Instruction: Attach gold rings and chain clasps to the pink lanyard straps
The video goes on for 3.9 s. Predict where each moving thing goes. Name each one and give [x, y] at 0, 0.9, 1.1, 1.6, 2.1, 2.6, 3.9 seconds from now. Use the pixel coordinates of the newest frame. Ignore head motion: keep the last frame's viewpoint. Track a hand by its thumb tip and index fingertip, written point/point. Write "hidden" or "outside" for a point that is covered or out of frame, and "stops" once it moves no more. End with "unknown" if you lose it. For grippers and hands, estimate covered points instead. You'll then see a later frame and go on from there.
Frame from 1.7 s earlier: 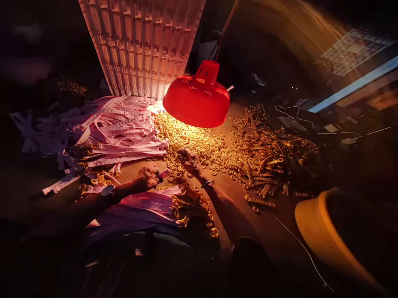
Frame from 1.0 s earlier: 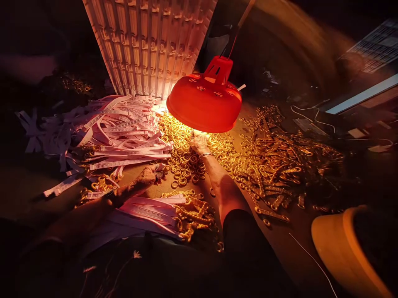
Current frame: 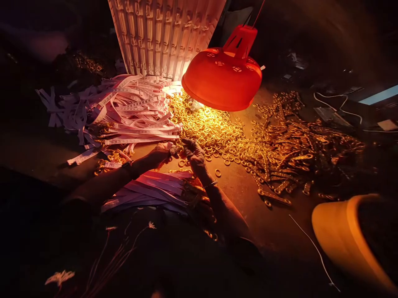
pink lanyard strap: [168, 148] [169, 150] [169, 150] [172, 146] [172, 149] [167, 159] [162, 184]
gold ring: [179, 147] [175, 152] [173, 154] [178, 144] [180, 147] [178, 161] hidden
gold chain clasp: [188, 144] [182, 151] [181, 150] [187, 144] [185, 146] [183, 159] hidden
right hand: [185, 145]/[178, 146] [179, 152]/[180, 154] [192, 140]/[193, 143] [184, 140]/[186, 147] [182, 140]/[183, 148] [173, 170]/[178, 161] [181, 196]/[189, 196]

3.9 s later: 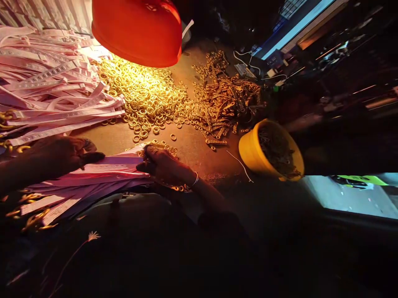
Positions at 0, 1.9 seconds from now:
left hand: [101, 159]/[83, 164] [132, 129]/[132, 132]
right hand: [135, 166]/[145, 163] [139, 109]/[141, 104]

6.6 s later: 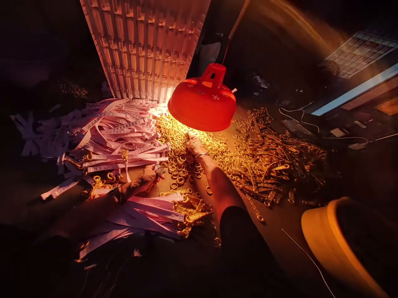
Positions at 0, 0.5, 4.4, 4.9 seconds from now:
pink lanyard strap: [157, 174] [163, 162] [168, 174] [174, 171]
left hand: [166, 170]/[162, 171] [175, 160]/[171, 166] [175, 160]/[173, 169] [183, 170]/[176, 172]
right hand: [187, 136]/[186, 137] [187, 152]/[185, 148] [199, 158]/[198, 161] [185, 164]/[183, 168]

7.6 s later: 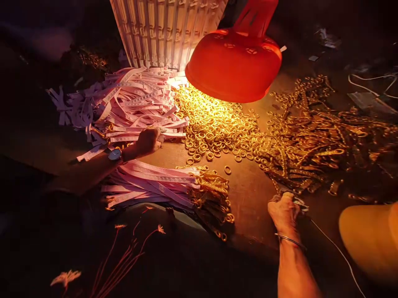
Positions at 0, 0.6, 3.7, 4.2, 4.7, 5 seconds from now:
pink lanyard strap: [163, 132] [175, 128] [177, 138] [180, 142] [180, 143] [182, 146]
bunch of gold chain clasps: [292, 199] [265, 175] [210, 122] [207, 128] [206, 144] [206, 148]
gold ring: hidden hidden hidden [200, 136] [194, 144] [194, 150]
left hand: [162, 139]/[162, 138] [168, 139]/[170, 133] [188, 137]/[188, 142] [195, 141]/[193, 139] [194, 144]/[193, 143] [194, 150]/[195, 148]
right hand: [275, 201]/[275, 195] [259, 179]/[261, 174] [206, 128]/[202, 124] [200, 134]/[198, 128] [199, 141]/[201, 149] [197, 147]/[202, 154]

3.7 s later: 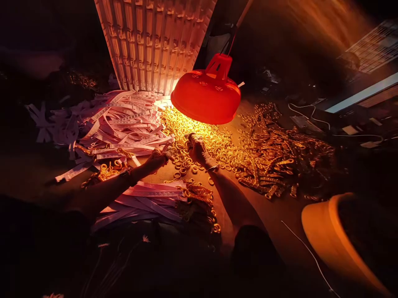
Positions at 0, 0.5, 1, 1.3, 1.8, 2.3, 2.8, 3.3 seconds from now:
pink lanyard strap: [164, 153] [166, 157] [167, 158] [169, 161] [168, 159] [170, 160] [171, 160] [173, 161]
bunch of gold chain clasps: [192, 139] [190, 145] [189, 158] [190, 162] [188, 160] [193, 152] [190, 157] [188, 156]
gold ring: hidden [184, 151] [179, 158] [179, 164] [178, 160] [177, 159] [178, 158] [181, 160]
left hand: [174, 152]/[173, 157] [180, 156]/[178, 154] [179, 159]/[179, 158] [180, 164]/[180, 162] [176, 163]/[177, 163] [180, 161]/[175, 160] [180, 156]/[177, 159] [184, 162]/[175, 164]
right hand: [189, 144]/[185, 140] [184, 149]/[182, 144] [183, 156]/[186, 163] [182, 162]/[187, 167] [181, 157]/[182, 163] [192, 147]/[189, 151] [185, 153]/[186, 158] [181, 153]/[180, 159]

